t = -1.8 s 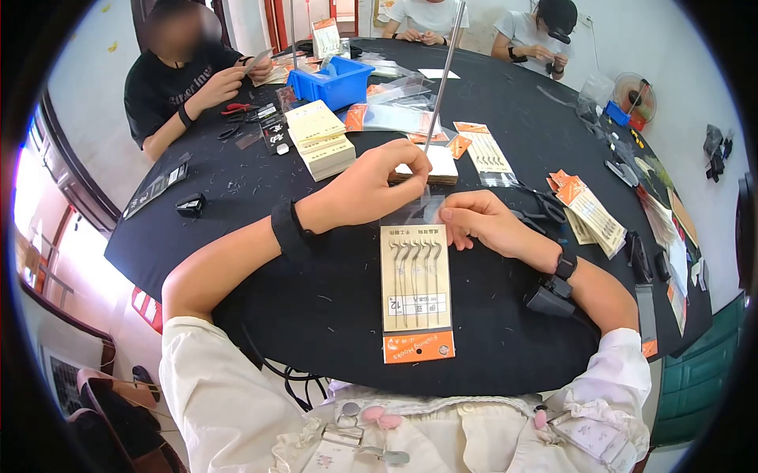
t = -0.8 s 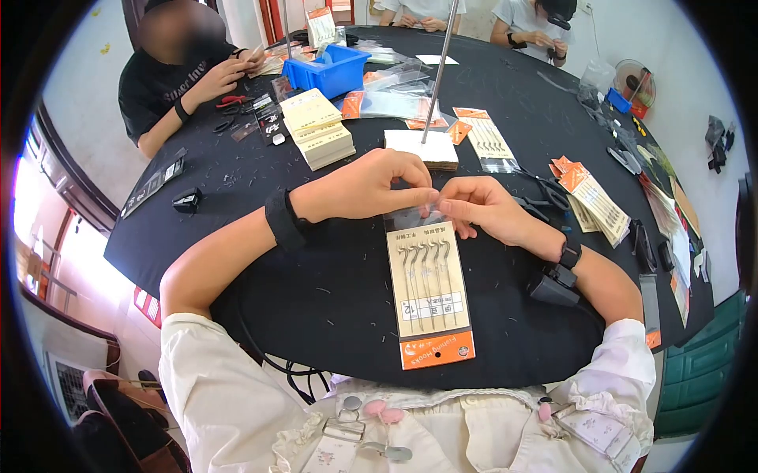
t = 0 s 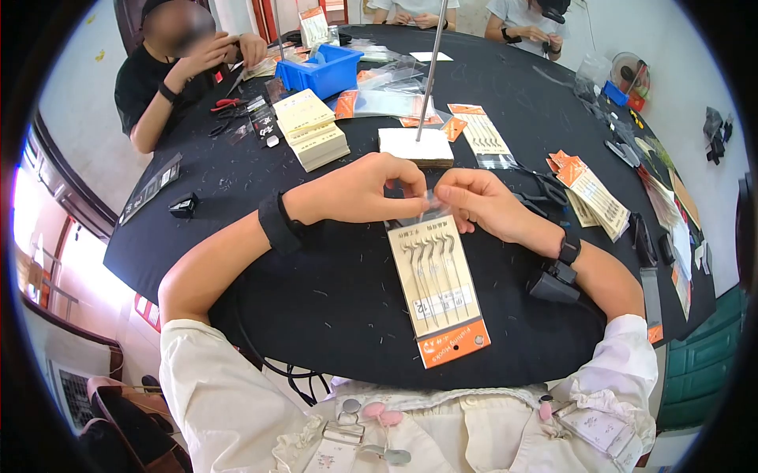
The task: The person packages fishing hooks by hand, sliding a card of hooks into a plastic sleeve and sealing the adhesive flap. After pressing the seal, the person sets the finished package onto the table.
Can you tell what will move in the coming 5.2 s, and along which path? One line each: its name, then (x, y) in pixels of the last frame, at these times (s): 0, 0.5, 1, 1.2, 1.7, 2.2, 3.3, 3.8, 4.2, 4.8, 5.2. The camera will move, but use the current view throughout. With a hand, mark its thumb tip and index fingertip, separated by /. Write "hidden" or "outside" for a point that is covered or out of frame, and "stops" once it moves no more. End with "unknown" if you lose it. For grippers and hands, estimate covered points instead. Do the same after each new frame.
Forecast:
fishing hook package with orange header: (436, 285) (432, 253) (398, 243) (393, 233) (389, 234) (411, 251) (409, 273) (416, 277) stops
left hand: (419, 208)/(414, 205) (417, 161)/(408, 175) (410, 142)/(395, 164) (405, 140)/(399, 153) (400, 151)/(398, 136) (417, 178)/(428, 176) (428, 199)/(427, 193) (423, 192)/(416, 191) (424, 191)/(422, 192) (426, 197)/(432, 195) (423, 196)/(434, 190)
right hand: (444, 189)/(438, 206) (455, 168)/(448, 177) (455, 178)/(449, 183) (455, 178)/(447, 178) (451, 185)/(437, 178) (447, 186)/(432, 183) (442, 197)/(433, 204) (440, 202)/(430, 207) stops

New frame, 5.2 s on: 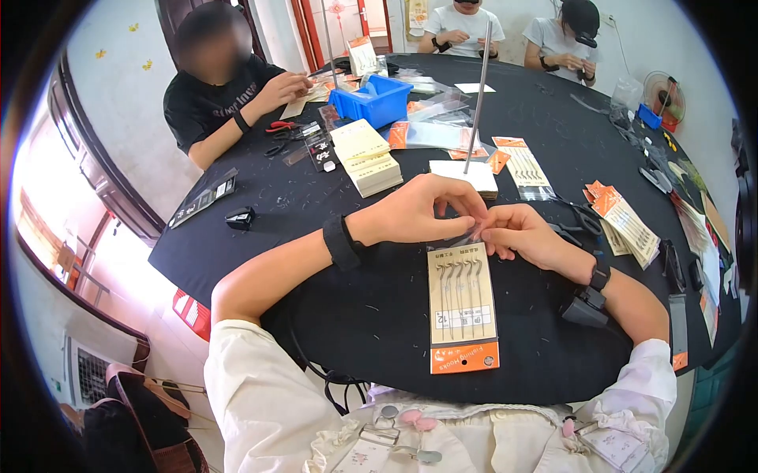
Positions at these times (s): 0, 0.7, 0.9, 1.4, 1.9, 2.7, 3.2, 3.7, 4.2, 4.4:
left hand: (470, 225)/(480, 219) (471, 216)/(471, 214) (472, 224)/(472, 220) (472, 230)/(470, 221) (468, 214)/(468, 208) (466, 224)/(463, 224) (477, 229)/(463, 234) (476, 230)/(468, 232) stops

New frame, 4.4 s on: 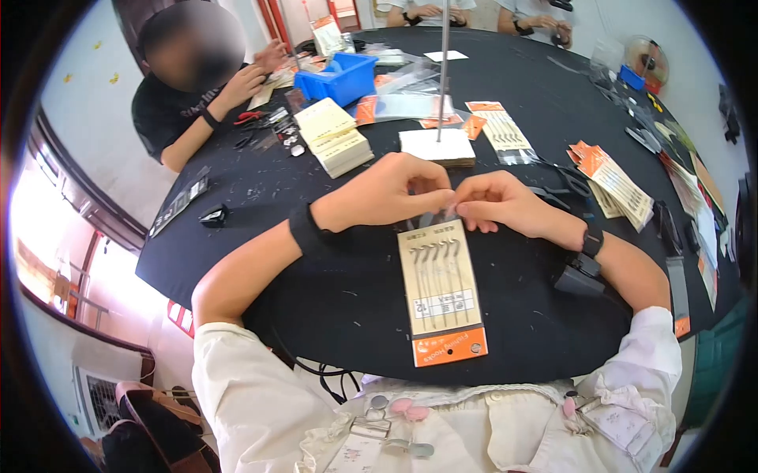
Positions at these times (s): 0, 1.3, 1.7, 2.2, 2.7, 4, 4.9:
fishing hook package with orange header: (441, 286) (441, 293) (443, 292) (449, 287) (465, 260) (454, 235) (454, 247)
left hand: (449, 198)/(445, 204) (451, 208)/(443, 207) (448, 203)/(443, 205) (443, 204)/(443, 208) (434, 190)/(426, 195) (427, 202)/(430, 194) (429, 154)/(429, 175)
right hand: (461, 208)/(452, 214) (458, 215)/(448, 220) (459, 213)/(450, 219) (460, 207)/(453, 215) (475, 176)/(467, 184) (482, 159)/(469, 163) (473, 179)/(455, 179)

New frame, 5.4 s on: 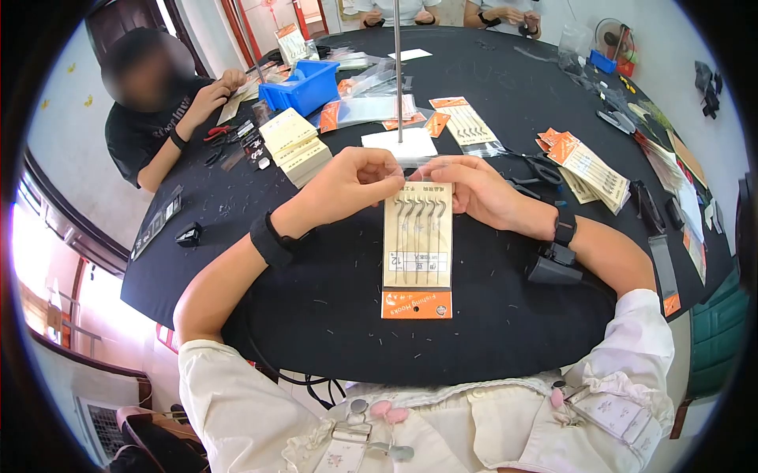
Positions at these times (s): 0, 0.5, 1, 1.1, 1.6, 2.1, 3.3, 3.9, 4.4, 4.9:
fishing hook package with orange header: (418, 245) (415, 227) (411, 253) (411, 256) (412, 264) (412, 270) (415, 278) (413, 273) (417, 275) (419, 284)
left hand: (401, 183)/(398, 189) (388, 160)/(389, 160) (400, 179)/(409, 166) (409, 188)/(416, 173) (402, 183)/(401, 176) (409, 193)/(403, 182) (403, 188)/(400, 183) (392, 171)/(397, 172) (402, 191)/(402, 191) (412, 200)/(406, 195)
right hand: (434, 171)/(416, 177) (435, 160)/(410, 167) (426, 188)/(403, 190) (424, 191)/(403, 193) (422, 198)/(401, 200) (425, 199)/(402, 200) (421, 197)/(399, 211) (423, 194)/(403, 210) (423, 193)/(406, 211) (421, 202)/(409, 223)

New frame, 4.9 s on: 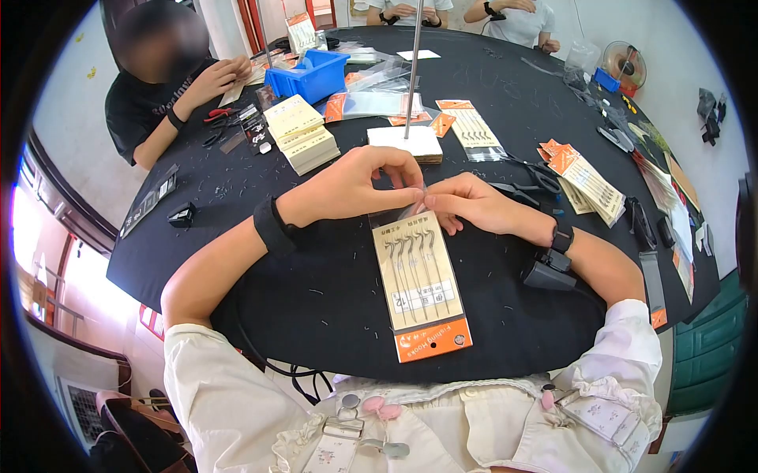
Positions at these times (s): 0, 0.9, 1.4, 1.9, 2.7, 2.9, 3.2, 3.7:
fishing hook package with orange header: (419, 279) (423, 276) (427, 282) (429, 263) (413, 230) stops
left hand: (419, 195)/(412, 190) (413, 196)/(409, 199) (414, 203)/(410, 203) (404, 186)/(396, 190) (385, 144)/(391, 155) (397, 156)/(408, 159) (392, 154)/(403, 158) (390, 155)/(401, 162)
right hand: (427, 198)/(412, 218) (429, 198)/(412, 213) (427, 196)/(423, 215) (436, 174)/(428, 192) (449, 162)/(436, 169) (446, 163)/(435, 171) stops

